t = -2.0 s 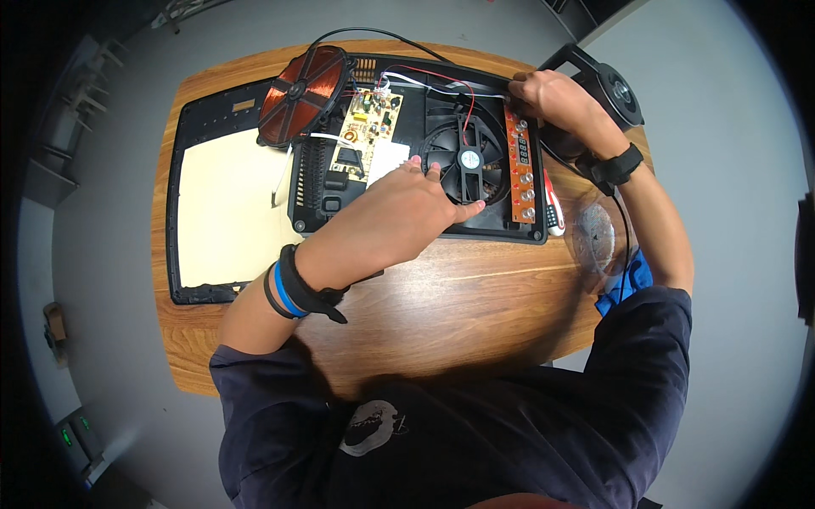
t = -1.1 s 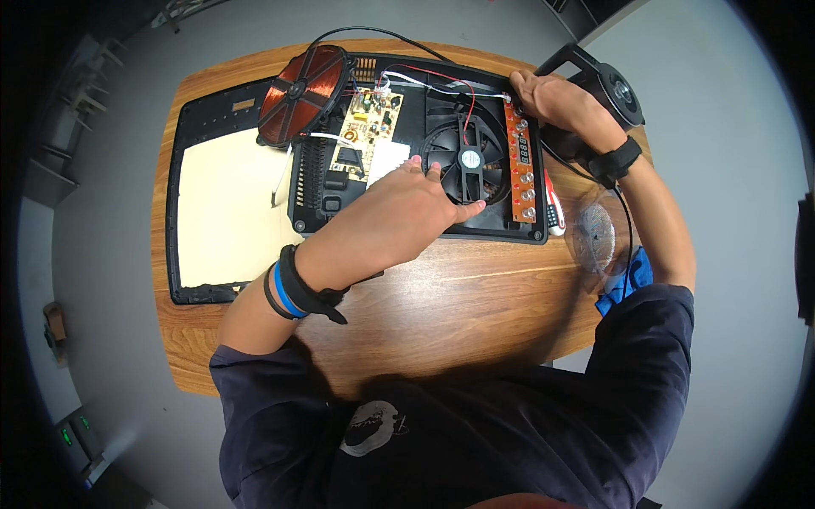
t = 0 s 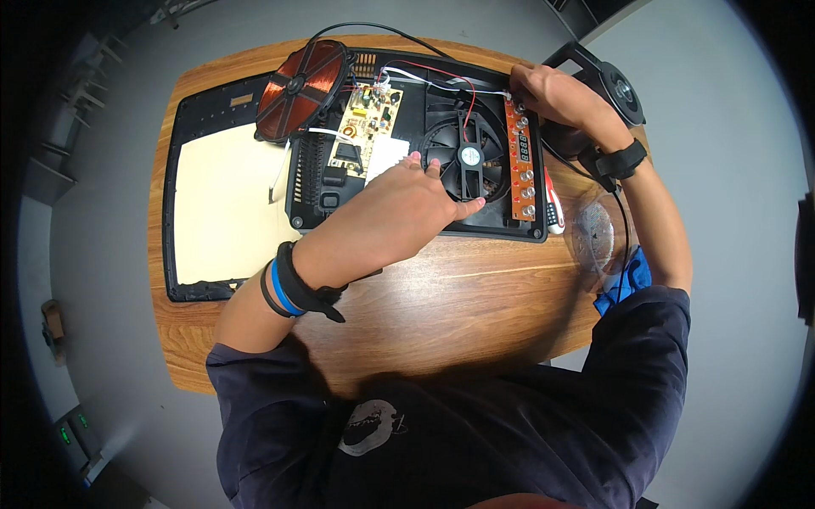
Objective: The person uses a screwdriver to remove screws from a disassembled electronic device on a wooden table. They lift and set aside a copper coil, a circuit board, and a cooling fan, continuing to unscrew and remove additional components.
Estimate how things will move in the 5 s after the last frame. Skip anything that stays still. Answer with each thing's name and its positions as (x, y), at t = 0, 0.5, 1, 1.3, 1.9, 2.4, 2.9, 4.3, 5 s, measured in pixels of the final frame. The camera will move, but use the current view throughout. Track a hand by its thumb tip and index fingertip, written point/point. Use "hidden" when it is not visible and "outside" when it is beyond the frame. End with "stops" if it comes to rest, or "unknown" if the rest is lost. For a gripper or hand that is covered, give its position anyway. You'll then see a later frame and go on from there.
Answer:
left hand: (418, 205)/(481, 199) (419, 203)/(481, 198) (417, 204)/(481, 197) (420, 203)/(482, 197) (408, 211)/(475, 201) (391, 244)/(461, 215) (492, 132)/(491, 125) (538, 114)/(535, 108) (503, 100)/(497, 95)
right hand: (521, 98)/(519, 85) (522, 96)/(521, 87) (523, 97)/(520, 84) (524, 99)/(517, 83) (523, 100)/(513, 78) (522, 106)/(514, 86) (550, 149)/(550, 128) (547, 159)/(537, 142) (547, 161)/(534, 142)

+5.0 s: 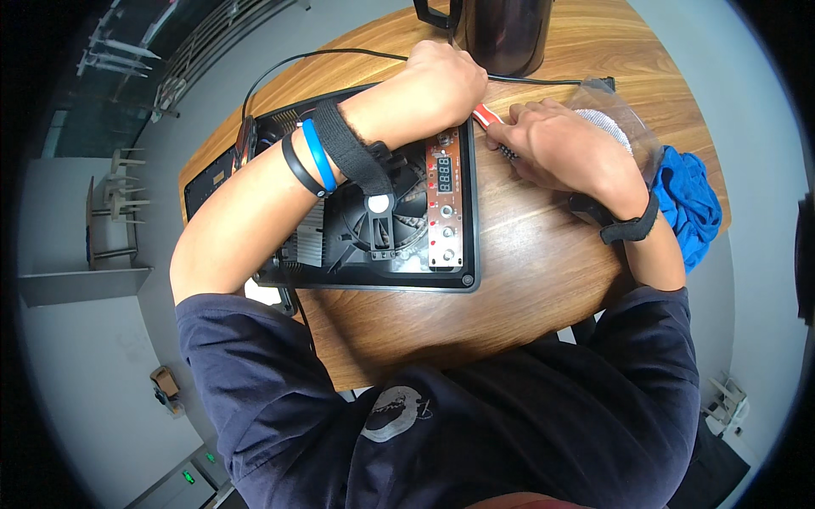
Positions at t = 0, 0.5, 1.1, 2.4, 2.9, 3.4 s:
left hand: (452, 93)/(448, 87) (464, 96)/(463, 88) (466, 96)/(463, 88) (469, 100)/(469, 92) (454, 88)/(456, 71) (457, 100)/(442, 87)
right hand: (522, 157)/(502, 136) (524, 159)/(500, 131) (523, 159)/(497, 130) (522, 157)/(493, 126) (518, 158)/(496, 127) (490, 120)/(487, 102)

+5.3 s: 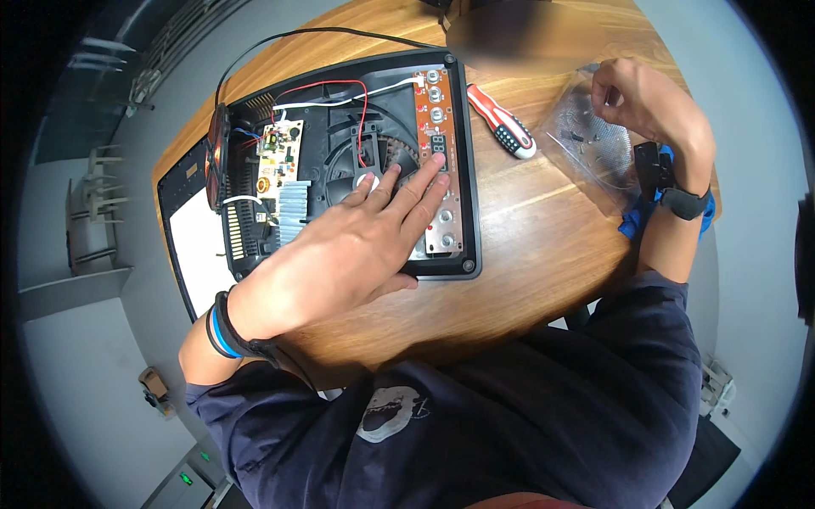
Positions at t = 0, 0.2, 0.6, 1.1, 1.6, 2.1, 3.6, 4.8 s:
orange display circuit board: (437, 157) (437, 157) (437, 157) (437, 157) (437, 157) (425, 105) (374, 144) (371, 73)
left hand: (405, 280)/(443, 177) (416, 263)/(452, 157) (436, 242)/(449, 138) (371, 256)/(378, 176) (366, 251)/(364, 173) (346, 264)/(361, 183) unknown
right hand: (608, 107)/(607, 101) (608, 105)/(606, 99) (590, 109)/(591, 92) (542, 160)/(515, 96) (504, 179)/(445, 107) (510, 172)/(445, 114) (478, 197)/(405, 161) (510, 98)/(433, 67)

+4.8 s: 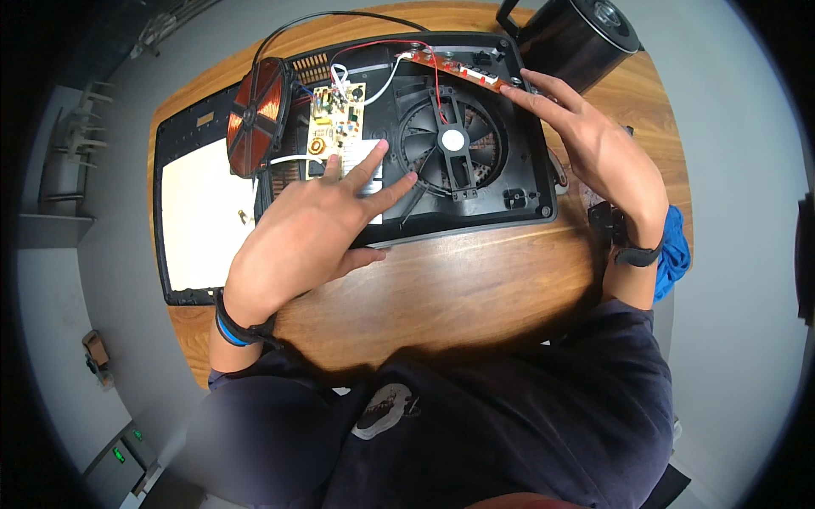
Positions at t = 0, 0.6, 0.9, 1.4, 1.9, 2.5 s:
right hand: (564, 136)/(511, 90) (508, 179)/(470, 134) (489, 186)/(445, 159) (491, 193)/(460, 161) (500, 187)/(472, 160) (486, 184)/(471, 162)

